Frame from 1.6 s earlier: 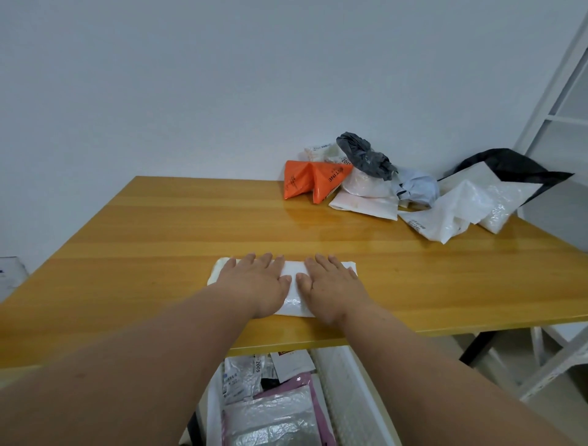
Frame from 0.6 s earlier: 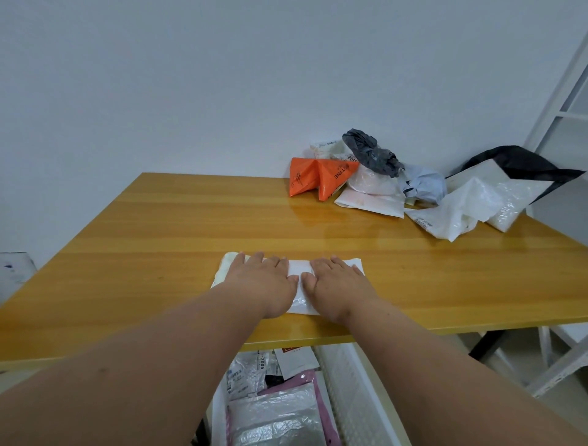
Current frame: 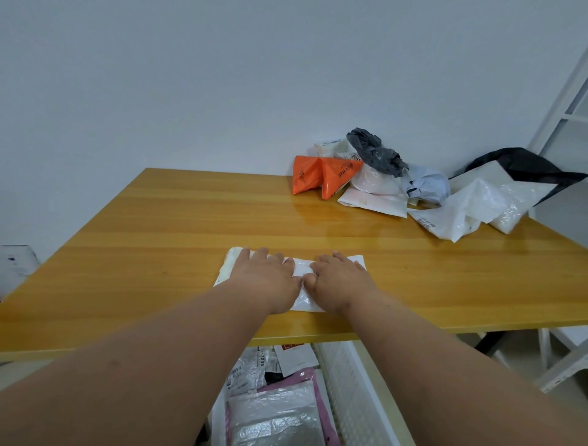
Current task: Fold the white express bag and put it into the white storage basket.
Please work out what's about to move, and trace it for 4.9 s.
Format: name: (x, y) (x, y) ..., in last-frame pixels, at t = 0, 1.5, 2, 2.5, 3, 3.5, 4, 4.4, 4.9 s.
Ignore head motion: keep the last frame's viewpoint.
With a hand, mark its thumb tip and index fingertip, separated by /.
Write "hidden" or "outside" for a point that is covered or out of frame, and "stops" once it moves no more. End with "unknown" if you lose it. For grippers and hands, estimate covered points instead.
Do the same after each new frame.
white express bag with shipping label: (298, 282) (295, 282) (293, 285) (296, 283) (292, 304) (289, 307) (291, 305) (295, 303) (292, 310)
left hand: (298, 271)/(289, 254) (295, 284)/(281, 266) (255, 297)/(265, 259) (258, 239)/(247, 239) (275, 265)/(275, 247) (279, 271)/(275, 252) (296, 280)/(275, 242) (284, 264)/(265, 238) (279, 262)/(272, 240)
right hand: (309, 270)/(310, 265) (308, 270)/(315, 257) (320, 307)/(325, 271) (330, 244)/(333, 244) (293, 275)/(299, 259) (294, 275)/(297, 261) (295, 276)/(300, 263) (301, 270)/(313, 259) (286, 270)/(284, 249)

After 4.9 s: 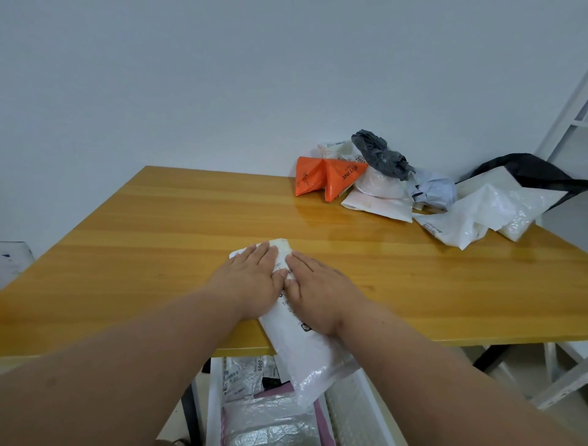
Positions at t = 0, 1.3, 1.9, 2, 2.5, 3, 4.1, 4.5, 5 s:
white express bag with shipping label: (292, 317) (303, 291) (309, 292) (310, 291) (304, 291) stops
left hand: (280, 266)/(273, 243) (287, 281)/(284, 247) (304, 266)/(278, 280) (303, 270)/(282, 273) (303, 276)/(290, 249) (303, 278)/(290, 250) (303, 278)/(289, 249) (303, 279)/(290, 246) (308, 302)/(290, 258)
right hand: (287, 275)/(286, 253) (321, 277)/(321, 272) (328, 272)/(329, 280) (328, 272)/(328, 276) (311, 279)/(324, 262) (312, 283)/(325, 261) (309, 282)/(320, 272) (310, 281)/(322, 267) (315, 297)/(326, 264)

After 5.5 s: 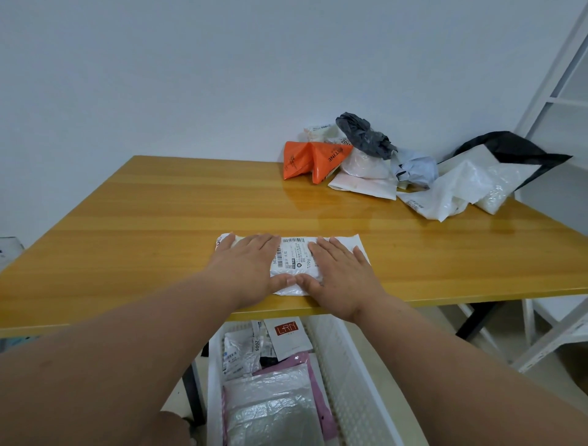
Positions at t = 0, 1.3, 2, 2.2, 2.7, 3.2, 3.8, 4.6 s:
left hand: (295, 273)/(279, 230) (295, 260)/(285, 240) (293, 259)/(280, 234) (277, 244)/(263, 217) (283, 252)/(262, 226) (284, 253)/(264, 231) (284, 251)/(282, 225) (285, 251)/(281, 226)
right hand: (297, 271)/(311, 239) (300, 261)/(305, 246) (300, 261)/(308, 243) (301, 246)/(322, 234) (295, 253)/(317, 232) (295, 255)/(313, 241) (289, 252)/(291, 233) (288, 253)/(289, 236)

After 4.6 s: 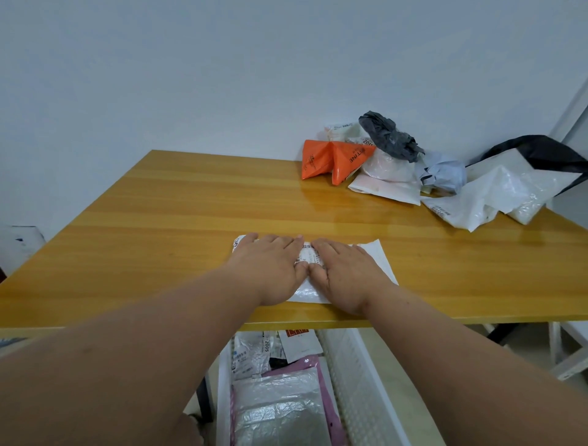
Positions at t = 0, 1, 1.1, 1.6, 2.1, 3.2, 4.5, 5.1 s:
left hand: (306, 257)/(302, 230) (306, 258)/(302, 233) (306, 258)/(303, 232) (304, 259)/(301, 228) (305, 280)/(298, 228) (307, 288)/(298, 219) (307, 263)/(293, 234) (303, 259)/(293, 239)
right hand: (310, 261)/(310, 241) (309, 260)/(308, 245) (311, 261)/(309, 245) (310, 259)/(312, 237) (310, 262)/(310, 232) (305, 264)/(318, 235) (308, 269)/(311, 247) (304, 258)/(309, 254)

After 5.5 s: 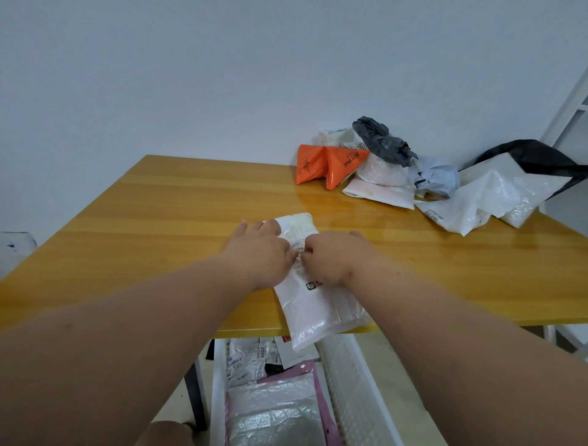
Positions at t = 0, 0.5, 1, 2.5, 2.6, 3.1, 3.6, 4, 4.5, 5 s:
white express bag with shipping label: (305, 274) (304, 280) (306, 278) (308, 280) (307, 281) (320, 293) (309, 276) stops
left hand: (297, 246)/(287, 253) (298, 254)/(290, 223) (292, 236)/(287, 242) (295, 241)/(292, 227) (296, 242)/(294, 226) (307, 256)/(304, 228) (300, 268)/(277, 242) (309, 275)/(297, 238) stops
right hand: (304, 250)/(309, 259) (295, 254)/(298, 227) (296, 243)/(300, 249) (293, 247)/(295, 233) (294, 248)/(296, 227) (317, 257)/(317, 246) (326, 268)/(328, 244) (319, 266)/(329, 241) stops

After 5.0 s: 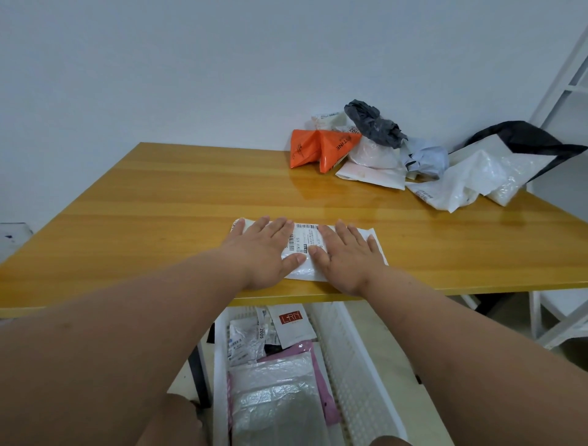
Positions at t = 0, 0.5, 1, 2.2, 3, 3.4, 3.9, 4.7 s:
white express bag with shipping label: (305, 251) (305, 252) (309, 261) (322, 294) outside (317, 404) (318, 382) (332, 376)
left hand: (302, 252)/(291, 218) (302, 254)/(290, 219) (297, 260)/(295, 225) (289, 276)/(261, 317) (279, 396)/(256, 419) (282, 383)/(274, 385) (302, 384)/(295, 340) (328, 375)/(320, 341)
right hand: (312, 244)/(322, 223) (312, 244)/(321, 223) (301, 260)/(326, 235) (322, 314)/(334, 255) (339, 432)/(327, 427) (329, 400)/(332, 379) (326, 391)/(333, 347) (348, 375)/(357, 346)

